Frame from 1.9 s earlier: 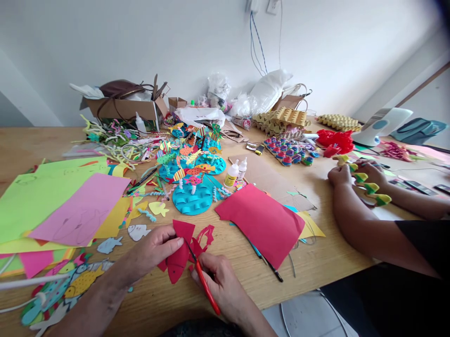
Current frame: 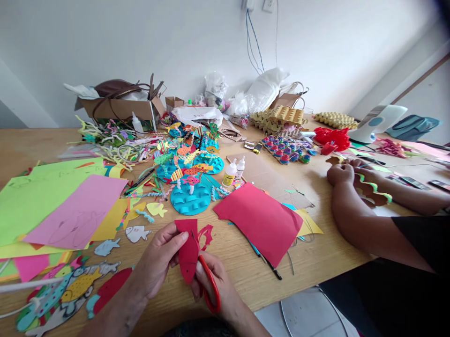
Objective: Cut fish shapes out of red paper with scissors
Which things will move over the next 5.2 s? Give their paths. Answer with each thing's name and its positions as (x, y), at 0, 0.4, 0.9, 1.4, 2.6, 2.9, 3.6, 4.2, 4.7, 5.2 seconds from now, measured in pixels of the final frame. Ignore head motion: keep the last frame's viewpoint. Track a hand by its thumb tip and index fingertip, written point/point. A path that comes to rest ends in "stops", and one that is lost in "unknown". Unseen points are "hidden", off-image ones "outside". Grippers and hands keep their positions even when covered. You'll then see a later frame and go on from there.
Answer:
red-handled scissors: (205, 271) (211, 280) (212, 281) (212, 282) (212, 284) (210, 281) (209, 283) (210, 289) (211, 293) (213, 296)
red paper fish: (188, 253) (195, 252) (195, 254) (198, 253) (205, 253) (204, 253) (204, 254) (203, 260) (204, 263) (205, 266)
left hand: (191, 233)/(193, 233) (190, 236)/(185, 248) (195, 236)/(185, 252) (195, 237)/(184, 251) (196, 238)/(186, 255) (193, 236)/(186, 247) (193, 238)/(188, 248) (192, 237)/(187, 250) (194, 239)/(188, 252) (196, 241)/(189, 256)
right hand: (197, 261)/(193, 281) (195, 260)/(190, 281) (197, 261)/(192, 281) (198, 260)/(191, 279) (199, 262)/(201, 283) (197, 260)/(202, 279) (194, 264)/(199, 280) (192, 263)/(198, 278) (190, 264)/(191, 280) (190, 263)/(187, 281)

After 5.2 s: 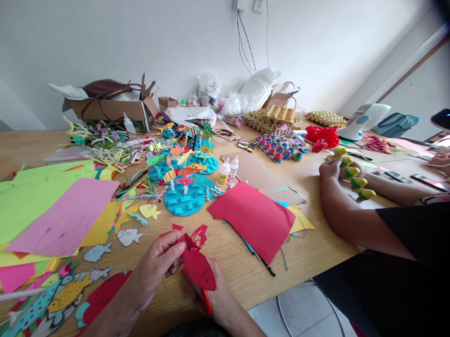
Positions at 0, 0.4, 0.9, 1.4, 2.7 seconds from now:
red-handled scissors: (206, 297) (207, 301) (217, 270) (201, 243) (188, 222)
red paper fish: (198, 267) (197, 271) (151, 265) (138, 280) (142, 274)
left hand: (189, 241)/(181, 257) (188, 245)/(180, 259) (146, 246)/(142, 249) (144, 250)/(141, 251) (152, 242)/(149, 242)
right hand: (183, 265)/(180, 283) (187, 267)/(187, 286) (203, 266)/(211, 279) (202, 241)/(202, 246) (168, 229)/(178, 229)

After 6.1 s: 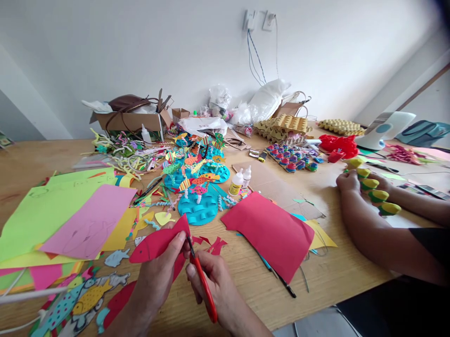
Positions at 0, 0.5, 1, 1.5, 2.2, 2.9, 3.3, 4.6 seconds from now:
red-handled scissors: (200, 271) (201, 272) (202, 273) (203, 277) (203, 281) stops
red paper fish: (157, 243) (158, 243) (159, 243) (159, 242) (161, 241) (163, 240) (165, 240) (167, 240)
right hand: (185, 264)/(194, 282) (185, 265)/(197, 282) (188, 266)/(200, 285) (187, 271)/(201, 290) (186, 277)/(204, 293) (188, 278)/(207, 295) (189, 280)/(207, 295) (190, 283)/(209, 295)

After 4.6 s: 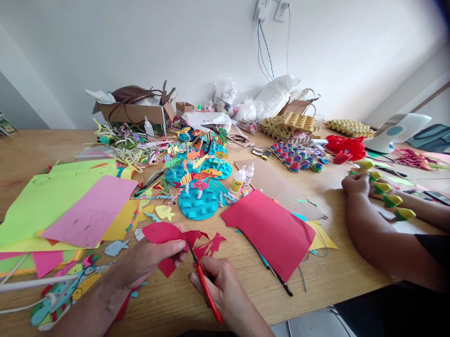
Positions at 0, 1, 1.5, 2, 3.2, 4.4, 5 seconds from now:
red-handled scissors: (202, 277) (206, 278) (205, 280) (211, 276) (219, 273) stops
red paper fish: (166, 233) (165, 241) (160, 248) (175, 247) (196, 262) stops
left hand: (186, 241)/(184, 251) (160, 226)/(176, 228) (168, 228)/(179, 234) (189, 239)/(180, 247) (206, 238)/(206, 248) (208, 240)/(213, 245) (207, 241)/(207, 253)
right hand: (187, 275)/(207, 289) (191, 275)/(211, 286) (191, 280)/(212, 290) (195, 276)/(212, 286) (209, 265)/(204, 286) stops

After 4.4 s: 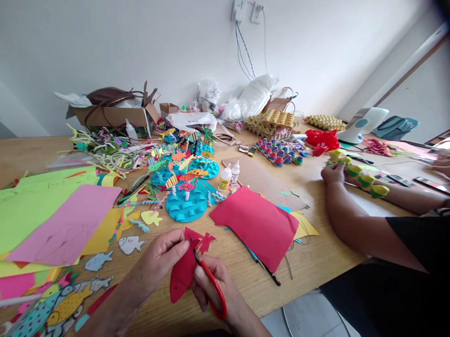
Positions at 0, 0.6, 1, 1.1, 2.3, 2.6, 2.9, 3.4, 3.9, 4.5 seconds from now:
red-handled scissors: (207, 274) (206, 274) (205, 277) (204, 277) (203, 282) (203, 283) stops
red paper fish: (184, 270) (181, 270) (178, 271) (177, 274) (171, 280) (169, 282) (169, 281) (165, 286) (159, 286) (163, 286)
left hand: (193, 242)/(199, 246) (192, 243)/(193, 255) (192, 244)/(193, 257) (191, 245)/(193, 257) (189, 249)/(196, 259) (187, 252)/(197, 259) (187, 250)/(191, 262) (185, 253)/(191, 259) (184, 259)/(188, 267) (189, 263)/(185, 277)
right hand: (197, 266)/(198, 291) (195, 268)/(198, 292) (194, 270)/(197, 293) (193, 270)/(196, 294) (190, 275)/(199, 296) (190, 278)/(199, 299) (190, 279)/(201, 297) (187, 281)/(200, 297) (185, 284)/(204, 298) (191, 286)/(206, 301)

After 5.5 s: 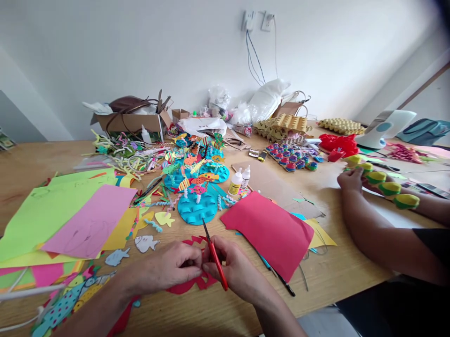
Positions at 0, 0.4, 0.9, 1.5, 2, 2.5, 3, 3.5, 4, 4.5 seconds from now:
red-handled scissors: (214, 253) (235, 233) (225, 238) (218, 236) (214, 238) (215, 242) (209, 268) stops
red paper fish: (186, 283) (195, 232) (178, 235) (182, 226) (179, 226) (176, 218) (173, 214) stops
left hand: (201, 273)/(197, 283) (171, 231)/(188, 233) (196, 239)/(193, 245) (199, 241)/(197, 246) (196, 241)/(195, 247) (191, 235)/(190, 237) (191, 232)/(190, 234) (191, 231)/(190, 234) stops
right hand: (200, 270)/(207, 264) (217, 235)/(225, 236) (206, 239)/(213, 239) (200, 239)/(208, 238) (198, 244)/(205, 241) (200, 246)/(205, 247) (198, 267)/(209, 281) (197, 266)/(210, 280) (199, 267)/(213, 279) (197, 264)/(209, 280)

